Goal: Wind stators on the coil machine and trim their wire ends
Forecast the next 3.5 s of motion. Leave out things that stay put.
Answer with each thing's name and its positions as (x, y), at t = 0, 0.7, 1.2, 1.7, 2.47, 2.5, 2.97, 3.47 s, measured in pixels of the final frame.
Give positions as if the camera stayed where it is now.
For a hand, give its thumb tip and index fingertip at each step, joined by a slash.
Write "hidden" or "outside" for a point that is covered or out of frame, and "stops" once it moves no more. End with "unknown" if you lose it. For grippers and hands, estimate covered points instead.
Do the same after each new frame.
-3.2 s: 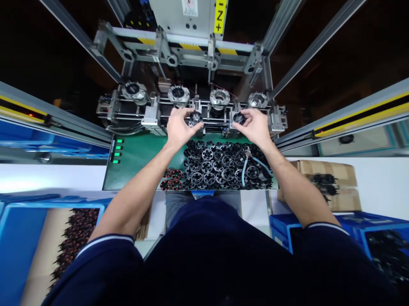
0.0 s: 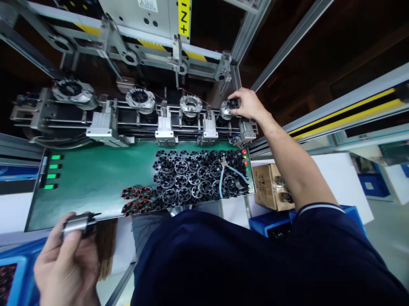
unwound steel stator with black end caps: (79, 225) (114, 223) (131, 201) (191, 101) (193, 98) (193, 100) (188, 103) (192, 104)
unwound steel stator with black end caps: (235, 104) (224, 114) (224, 114) (224, 114) (224, 114) (224, 114) (224, 114) (231, 110)
left hand: (87, 226)/(70, 215) (104, 226)/(112, 216) (105, 214)/(136, 182) (71, 106)/(37, 74) (90, 119)/(60, 83) (90, 119)/(59, 82) (84, 120)/(59, 80) (150, 126)/(135, 93)
right hand: (226, 113)/(227, 100) (205, 142)/(200, 104) (134, 216)/(107, 190) (190, 109)/(192, 95) (194, 111)/(189, 96) (194, 113)/(188, 95) (200, 126)/(192, 97) (236, 127)/(230, 105)

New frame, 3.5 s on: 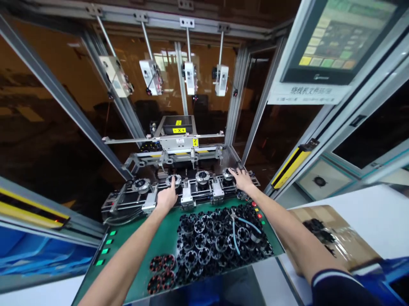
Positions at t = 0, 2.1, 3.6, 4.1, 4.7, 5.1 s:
teal-handled cutting pliers: (238, 225) (238, 225) (238, 225) (239, 221) (254, 301) outside
left hand: (179, 195)/(172, 177) outside outside outside outside outside
right hand: (238, 182)/(229, 169) (283, 237)/(276, 226) outside (245, 220)/(243, 217) outside/(247, 290) outside

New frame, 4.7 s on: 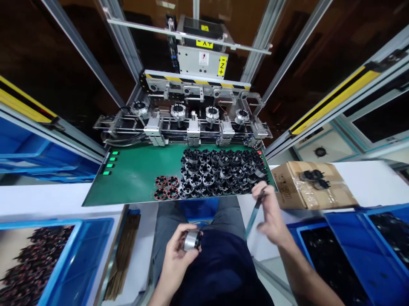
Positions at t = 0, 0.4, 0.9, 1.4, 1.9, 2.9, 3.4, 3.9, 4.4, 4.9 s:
copper-wound stator: (192, 241) (192, 229) (194, 230) (192, 232) (195, 235) (191, 224) (194, 227) (196, 231) (198, 231) (190, 228)
teal-handled cutting pliers: (257, 207) (221, 262) (215, 255) (209, 259) (211, 256) (213, 231) (215, 249) (216, 245) (215, 243) (214, 232)
left hand: (196, 245)/(193, 230) (187, 210)/(201, 215) (188, 210)/(201, 218) (190, 212)/(194, 223) (194, 218)/(200, 228) (197, 215)/(196, 221) (193, 209)/(198, 220) (195, 217)/(199, 224) (196, 218)/(202, 225) (199, 221)/(199, 225)
right hand: (249, 213)/(251, 200) (222, 288)/(204, 266) (225, 284)/(204, 265) (220, 284)/(198, 268) (220, 277)/(201, 271) (213, 236)/(216, 237) (218, 259)/(208, 246) (220, 254)/(212, 241) (217, 249)/(209, 245) (212, 237)/(215, 233)

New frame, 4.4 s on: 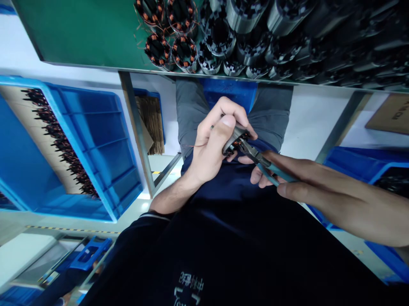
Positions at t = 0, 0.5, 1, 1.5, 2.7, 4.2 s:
copper-wound stator: (235, 139) (217, 128) (201, 124) (227, 138) (219, 134) (220, 139)
teal-handled cutting pliers: (262, 163) (256, 140) (257, 152) (259, 169) (260, 165) (242, 173)
left hand: (238, 113)/(244, 129) (240, 121)/(235, 127) (259, 100)/(247, 102) (228, 96)/(241, 123) (216, 93)/(228, 117) (210, 106)/(229, 110)
right hand: (268, 177)/(245, 157) (253, 149)/(254, 141) unknown

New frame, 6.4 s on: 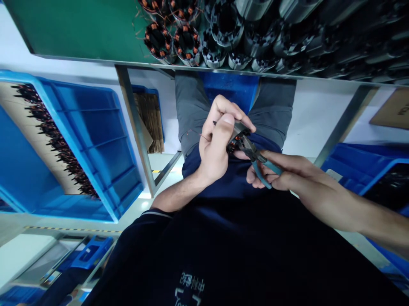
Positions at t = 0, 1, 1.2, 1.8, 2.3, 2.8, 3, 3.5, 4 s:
copper-wound stator: (236, 137) (230, 135) (231, 138) (235, 141) (228, 137) (225, 128) (229, 128) (228, 138) (232, 144)
teal-handled cutting pliers: (259, 162) (259, 169) (259, 169) (261, 167) (267, 155) (261, 172) (256, 172) (251, 170) (255, 172)
left hand: (231, 103)/(239, 122) (211, 85)/(238, 120) (215, 91)/(238, 120) (235, 104)/(236, 123) (242, 120)/(243, 130) (212, 84)/(232, 111) (219, 89)/(240, 111) (226, 100)/(236, 124) (233, 113)/(239, 135)
right hand: (261, 174)/(236, 164) (265, 188)/(241, 162) (266, 187)/(241, 164) (270, 186)/(246, 164) (258, 161)/(254, 149) (269, 206)/(246, 168) (264, 196)/(241, 169) (262, 194)/(239, 188) (269, 200)/(237, 181)

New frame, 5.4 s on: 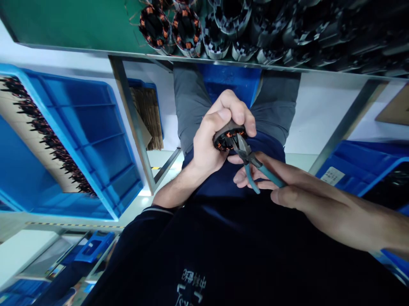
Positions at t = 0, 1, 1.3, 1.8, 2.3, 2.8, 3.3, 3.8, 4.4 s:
copper-wound stator: (229, 136) (220, 127) (227, 135) (230, 143) (232, 143) (224, 139) (223, 136) (228, 142) (226, 139)
teal-handled cutting pliers: (252, 165) (272, 154) (259, 167) (262, 168) (265, 169) (265, 155) (256, 170) (253, 170) (260, 162)
left hand: (239, 93)/(232, 124) (200, 87)/(229, 117) (196, 98)/(238, 124) (216, 119)/(241, 130) (218, 121)/(241, 130) (232, 136)/(238, 131) (214, 103)/(230, 123) (222, 110)/(238, 131) (246, 134)/(248, 147)
right hand: (260, 186)/(231, 162) (267, 179)/(251, 156) (271, 191)/(247, 155) unknown

